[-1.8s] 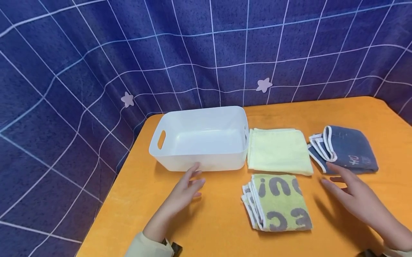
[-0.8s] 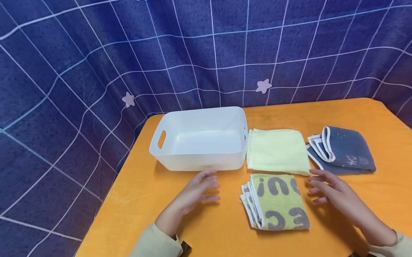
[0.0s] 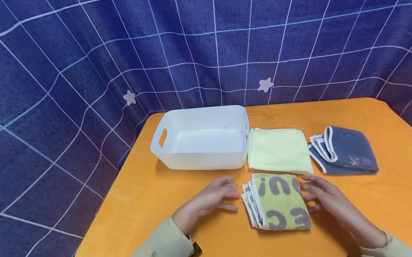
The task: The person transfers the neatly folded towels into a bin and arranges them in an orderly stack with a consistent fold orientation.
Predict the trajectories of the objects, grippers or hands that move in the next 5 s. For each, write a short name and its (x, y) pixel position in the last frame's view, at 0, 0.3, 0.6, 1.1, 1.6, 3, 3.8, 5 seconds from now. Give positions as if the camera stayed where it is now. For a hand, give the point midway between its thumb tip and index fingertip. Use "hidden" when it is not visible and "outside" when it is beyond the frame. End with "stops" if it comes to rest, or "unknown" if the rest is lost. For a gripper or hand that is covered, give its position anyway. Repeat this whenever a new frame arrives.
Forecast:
yellow-green towel with gray letters: (279, 201) (279, 201) (279, 201) (280, 201) (279, 200) (278, 197) (277, 190) (270, 178)
left hand: (232, 182) (236, 184) (239, 185) (250, 186) (254, 187) (254, 183) (251, 176) (243, 164)
right hand: (299, 181) (297, 182) (295, 183) (290, 187) (286, 189) (287, 185) (289, 178) (282, 166)

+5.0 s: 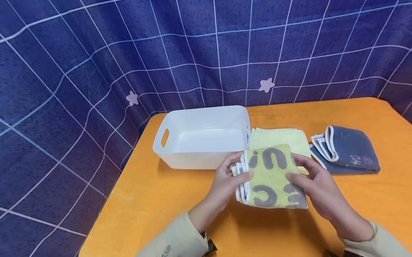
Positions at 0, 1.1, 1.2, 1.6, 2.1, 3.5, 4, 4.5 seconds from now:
yellow-green towel with gray letters: (271, 177) (264, 168) (264, 167) (263, 164) (258, 161) (249, 150) (246, 148) (244, 146)
left hand: (243, 163) (236, 154) (236, 154) (235, 150) (233, 147) (224, 138) (221, 136) (219, 134)
right hand: (282, 165) (276, 156) (275, 155) (274, 153) (270, 150) (260, 138) (257, 136) (255, 134)

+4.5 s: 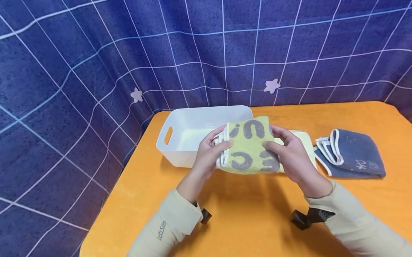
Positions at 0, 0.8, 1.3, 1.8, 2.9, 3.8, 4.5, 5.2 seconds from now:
yellow-green towel with gray letters: (248, 146) (244, 144) (243, 141) (241, 139) (236, 133) (234, 128) (229, 126) (226, 124)
left hand: (224, 133) (221, 132) (221, 129) (220, 127) (216, 123) (214, 118) (210, 115) (207, 113)
right hand: (261, 135) (256, 132) (255, 131) (254, 128) (249, 124) (245, 119) (239, 117) (238, 115)

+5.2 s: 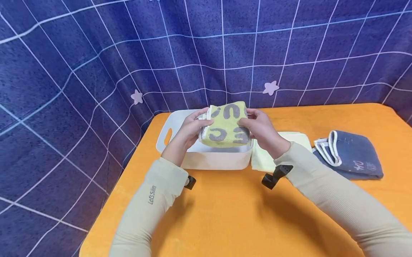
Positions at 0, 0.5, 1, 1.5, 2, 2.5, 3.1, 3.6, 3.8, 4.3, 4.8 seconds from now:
yellow-green towel with gray letters: (225, 125) (225, 122) (224, 121) (220, 119) (217, 116) (215, 114) (212, 114) (217, 142) stops
left hand: (207, 115) (207, 113) (205, 112) (202, 110) (199, 107) (197, 106) (196, 105) (191, 108) (193, 107) (197, 109) (206, 107)
right hand: (237, 116) (237, 114) (235, 113) (231, 111) (228, 109) (226, 108) (225, 107) (228, 110) (228, 110) (231, 109) (237, 107)

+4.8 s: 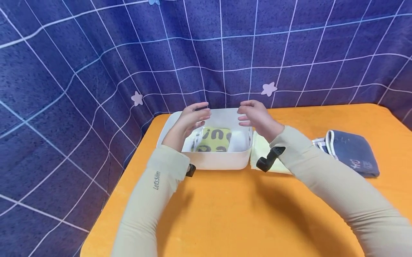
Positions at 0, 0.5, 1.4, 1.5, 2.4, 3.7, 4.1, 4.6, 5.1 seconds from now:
left hand: (205, 108) (214, 108) (228, 109) (229, 109) (244, 110) (268, 113) (273, 115) (277, 118) (277, 124)
right hand: (236, 107) (242, 106) (258, 105) (260, 105) (273, 103) (291, 102) (295, 105) (299, 109) (300, 113)

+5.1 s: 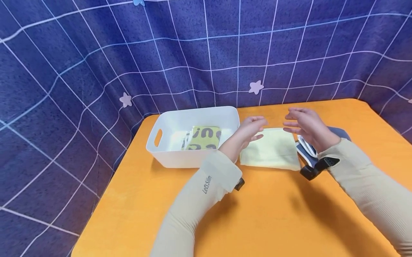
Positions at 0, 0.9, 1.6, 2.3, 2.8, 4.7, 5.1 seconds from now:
left hand: (262, 121) (260, 129) (257, 134) (254, 135) (251, 137) (248, 142) (248, 141)
right hand: (284, 110) (286, 119) (289, 125) (292, 128) (287, 135) (285, 141) (286, 139)

